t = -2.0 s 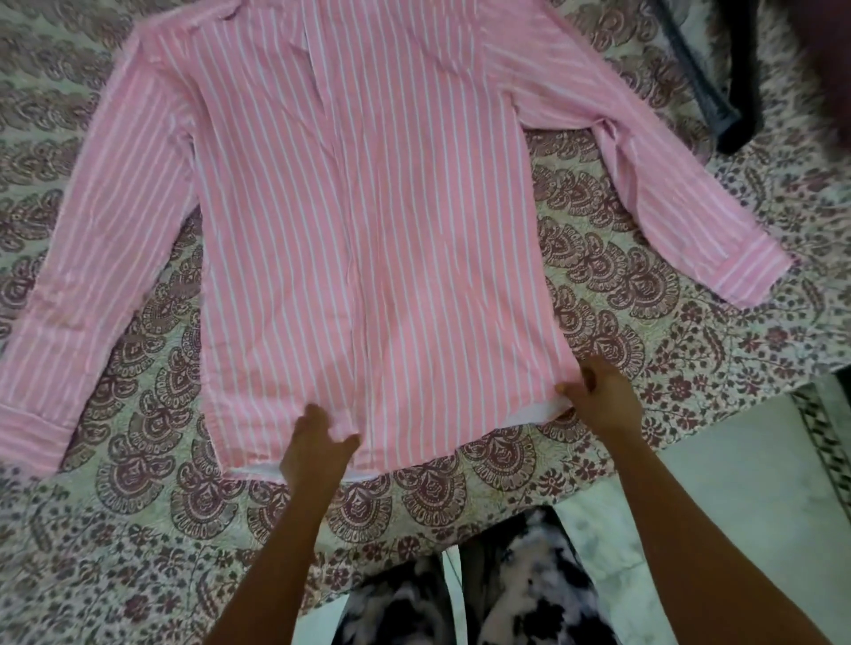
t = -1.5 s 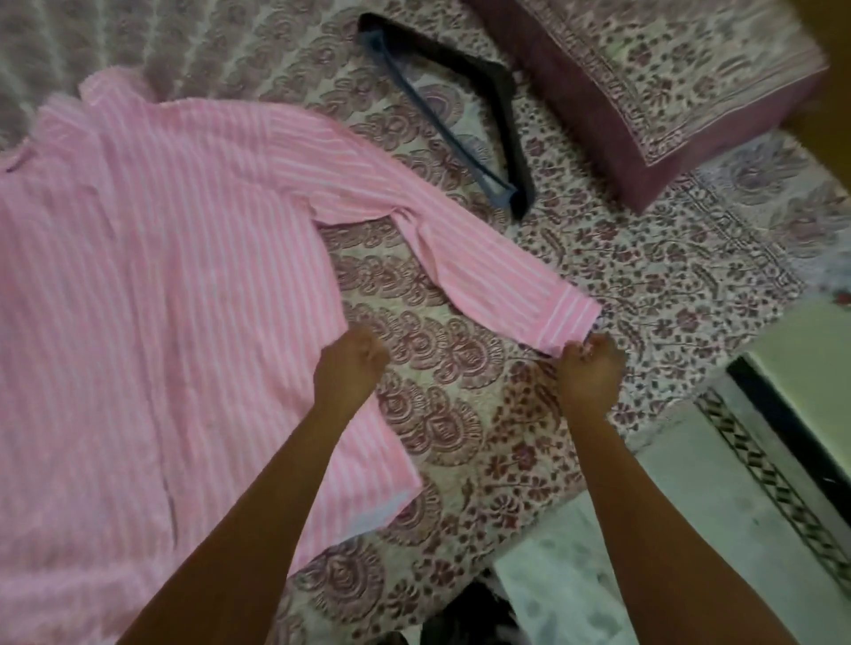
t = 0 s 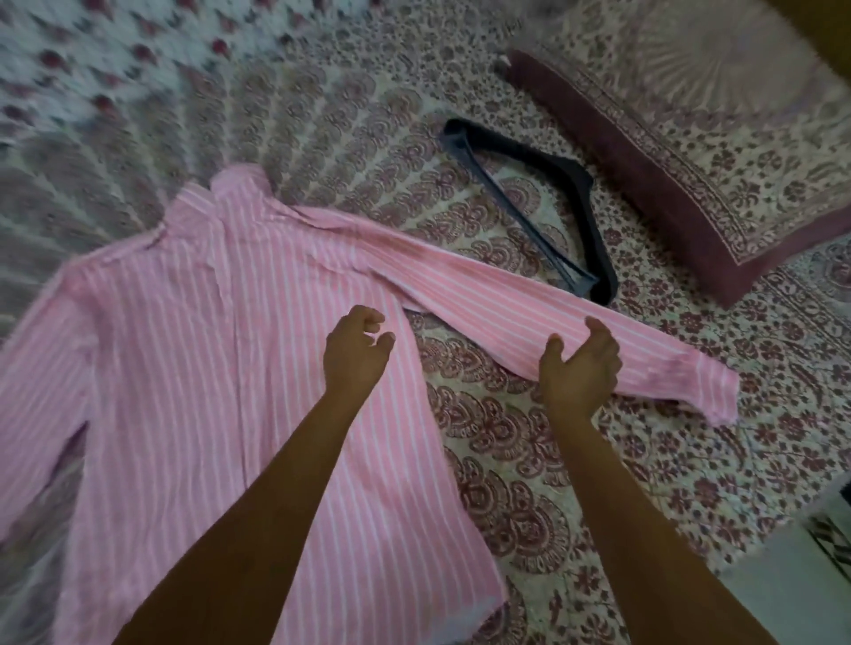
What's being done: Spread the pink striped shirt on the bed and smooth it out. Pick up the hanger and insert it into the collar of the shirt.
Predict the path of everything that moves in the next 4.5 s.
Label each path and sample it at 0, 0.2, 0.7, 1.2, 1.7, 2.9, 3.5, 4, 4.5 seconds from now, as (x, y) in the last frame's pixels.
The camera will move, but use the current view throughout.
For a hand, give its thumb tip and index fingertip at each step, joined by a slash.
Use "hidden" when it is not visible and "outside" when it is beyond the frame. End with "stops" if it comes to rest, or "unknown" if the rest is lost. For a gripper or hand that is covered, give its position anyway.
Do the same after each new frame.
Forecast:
pink striped shirt: (246, 406) (246, 406) (289, 367) (292, 270) (292, 270) (292, 270) (292, 270) (229, 378) (186, 344)
black plastic hanger: (561, 180) (561, 180) (561, 180) (561, 180) (553, 163) (26, 339) outside (4, 277) (171, 204)
left hand: (389, 335)/(382, 324) (364, 271)/(366, 255) (352, 198)/(354, 192) (432, 172)/(435, 169) (474, 159)/(475, 158) (10, 407)/(10, 438) outside outside (153, 241)/(143, 252)
right hand: (560, 336)/(592, 319) (511, 296)/(525, 280) (419, 214)/(434, 227) (545, 194)/(555, 179) (593, 210)/(594, 207) (234, 336)/(242, 323) (208, 298)/(200, 265) (226, 224)/(246, 209) (185, 223)/(190, 209)

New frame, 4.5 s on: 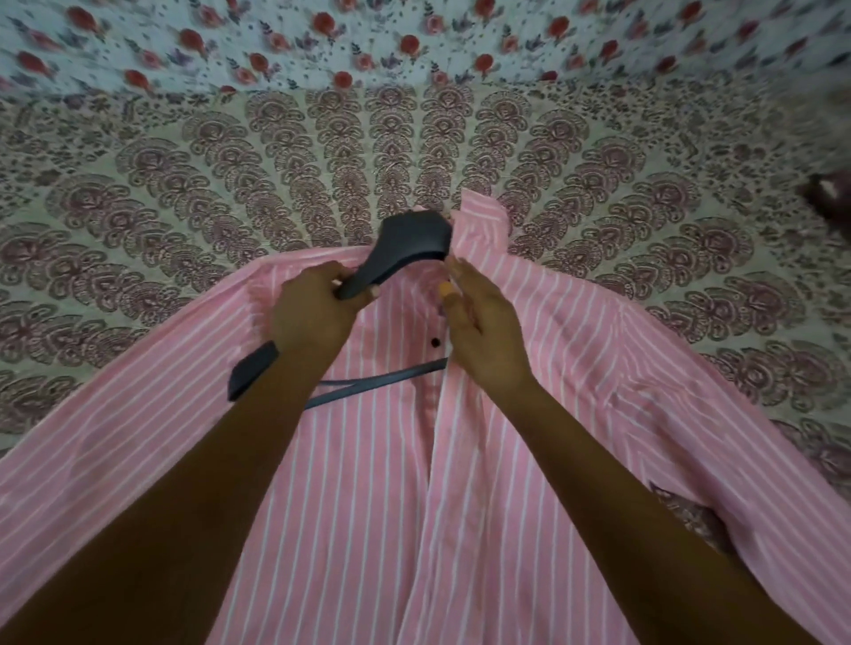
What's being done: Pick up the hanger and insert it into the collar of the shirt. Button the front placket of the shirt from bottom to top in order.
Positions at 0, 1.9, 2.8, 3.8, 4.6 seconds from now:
pink striped shirt: (439, 512) (441, 490) (429, 479) (432, 474) (428, 507)
black plastic hanger: (412, 239) (501, 224) hidden hidden hidden
left hand: (379, 280)/(357, 284) (305, 224)/(304, 247) (456, 296)/(439, 235) outside outside
right hand: (444, 286)/(443, 261) (571, 259)/(579, 263) (490, 276)/(507, 247) outside outside

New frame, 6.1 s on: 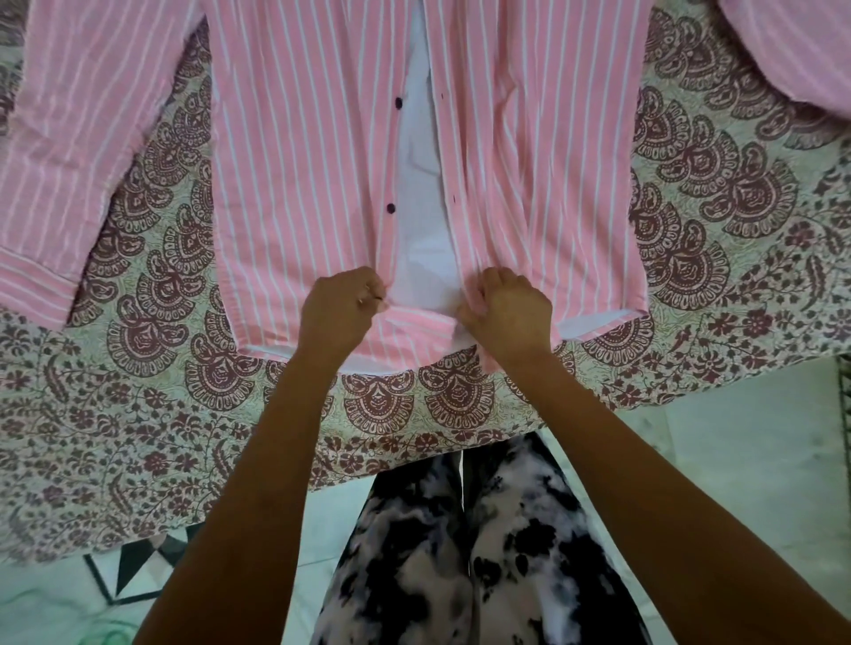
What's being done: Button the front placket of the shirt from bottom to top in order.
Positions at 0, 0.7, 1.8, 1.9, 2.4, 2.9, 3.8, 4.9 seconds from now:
pink striped shirt: (445, 60) (432, 75) (427, 89) (425, 88) (426, 92) (424, 89) (424, 49) (426, 47)
left hand: (379, 300)/(380, 297) (442, 287)/(445, 280) (432, 293)/(439, 285) (428, 297)/(433, 286) (436, 288)/(438, 286) (433, 288)/(439, 282) (426, 196)/(428, 187) (427, 194)/(440, 189)
right hand: (468, 305)/(489, 291) (468, 300)/(461, 287) (450, 296)/(442, 292) (451, 299)/(444, 291) (455, 294)/(457, 277) (454, 294)/(454, 288) (445, 218)/(443, 213) (452, 202)/(449, 191)

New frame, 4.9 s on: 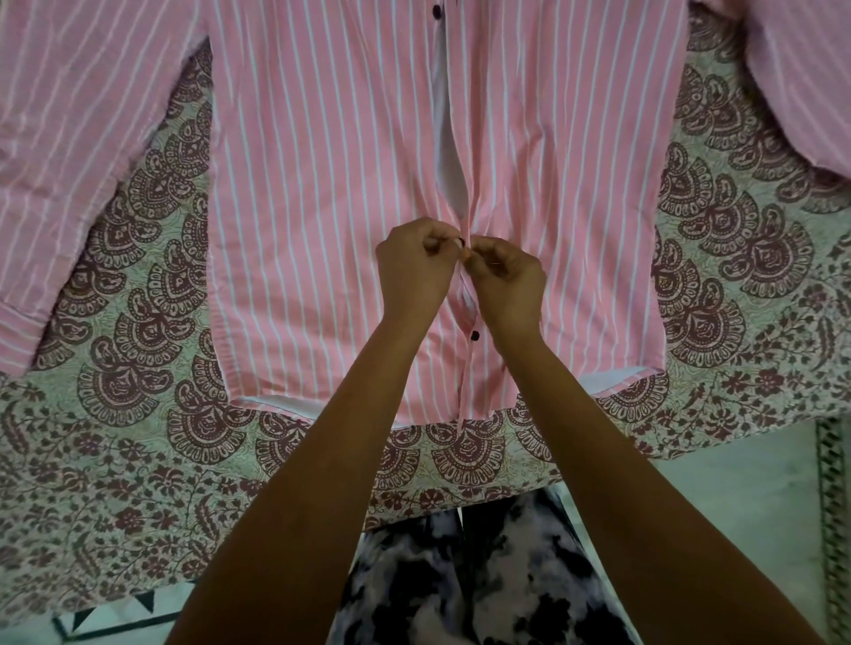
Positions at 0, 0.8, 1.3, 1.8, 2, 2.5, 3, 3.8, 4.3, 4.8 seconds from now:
left hand: (446, 244)/(461, 240) (458, 237)/(464, 232) (452, 234)/(458, 237) (441, 244)/(448, 244) (441, 235)/(444, 237) (427, 144)/(446, 128) (419, 150)/(423, 143) (453, 137)/(465, 132) (462, 143)/(466, 133) (439, 129)/(452, 125)
right hand: (471, 253)/(468, 240) (466, 241)/(464, 229) (465, 246)/(465, 247) (463, 244)/(457, 251) (465, 244)/(451, 250) (449, 193)/(466, 159) (448, 151)/(469, 131) (483, 149)/(472, 132) (474, 144)/(472, 141) (461, 142)/(461, 136)

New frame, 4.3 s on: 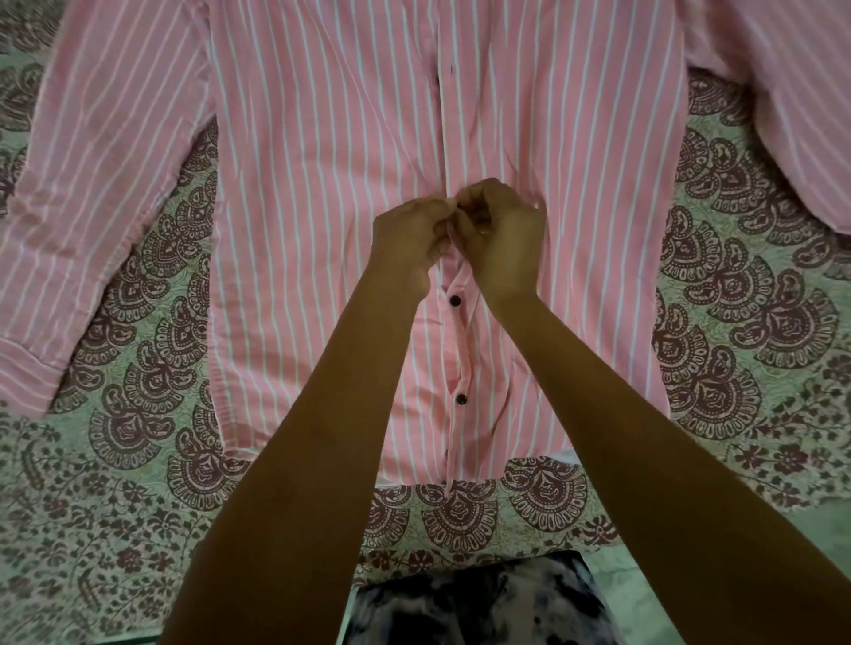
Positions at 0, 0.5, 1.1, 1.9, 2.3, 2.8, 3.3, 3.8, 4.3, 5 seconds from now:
left hand: (451, 212)/(454, 205) (429, 198)/(443, 194) (403, 120)/(422, 106) (431, 92)/(435, 87) (440, 81)/(452, 63) (434, 90)/(443, 66) (444, 72)/(450, 75) (444, 68)/(446, 74) (436, 81)/(443, 64) (439, 65)/(436, 59)
right hand: (463, 214)/(462, 210) (452, 210)/(450, 206) (462, 130)/(453, 99) (470, 91)/(466, 88) (467, 90)/(460, 70) (463, 84)/(454, 82) (450, 74)/(450, 78) (450, 72)/(446, 74) (457, 77)/(448, 58) (449, 73)/(448, 62)

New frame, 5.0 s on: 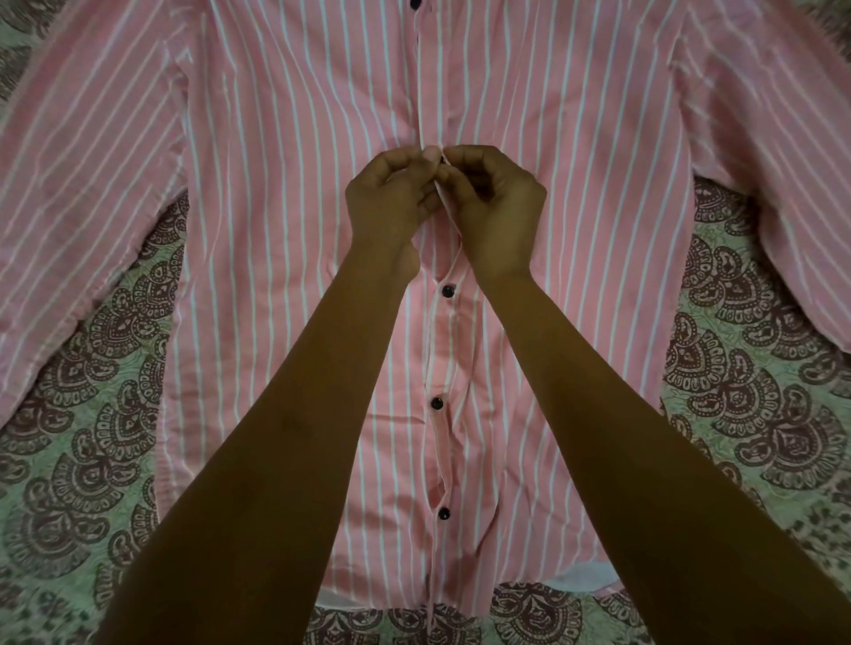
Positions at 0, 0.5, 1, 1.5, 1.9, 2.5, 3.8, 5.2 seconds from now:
left hand: (436, 162)/(433, 157) (432, 171)/(433, 161) (408, 124)/(412, 104) (431, 20)/outside (429, 45)/(427, 39) (398, 17)/(386, 4) (430, 24)/(433, 30) (417, 2)/outside
right hand: (447, 170)/(446, 158) (452, 165)/(439, 167) (473, 124)/(462, 119) (448, 60)/(455, 46) (440, 88)/(450, 73) (451, 52)/(451, 51) (462, 11)/(462, 33) (430, 7)/(436, 9)

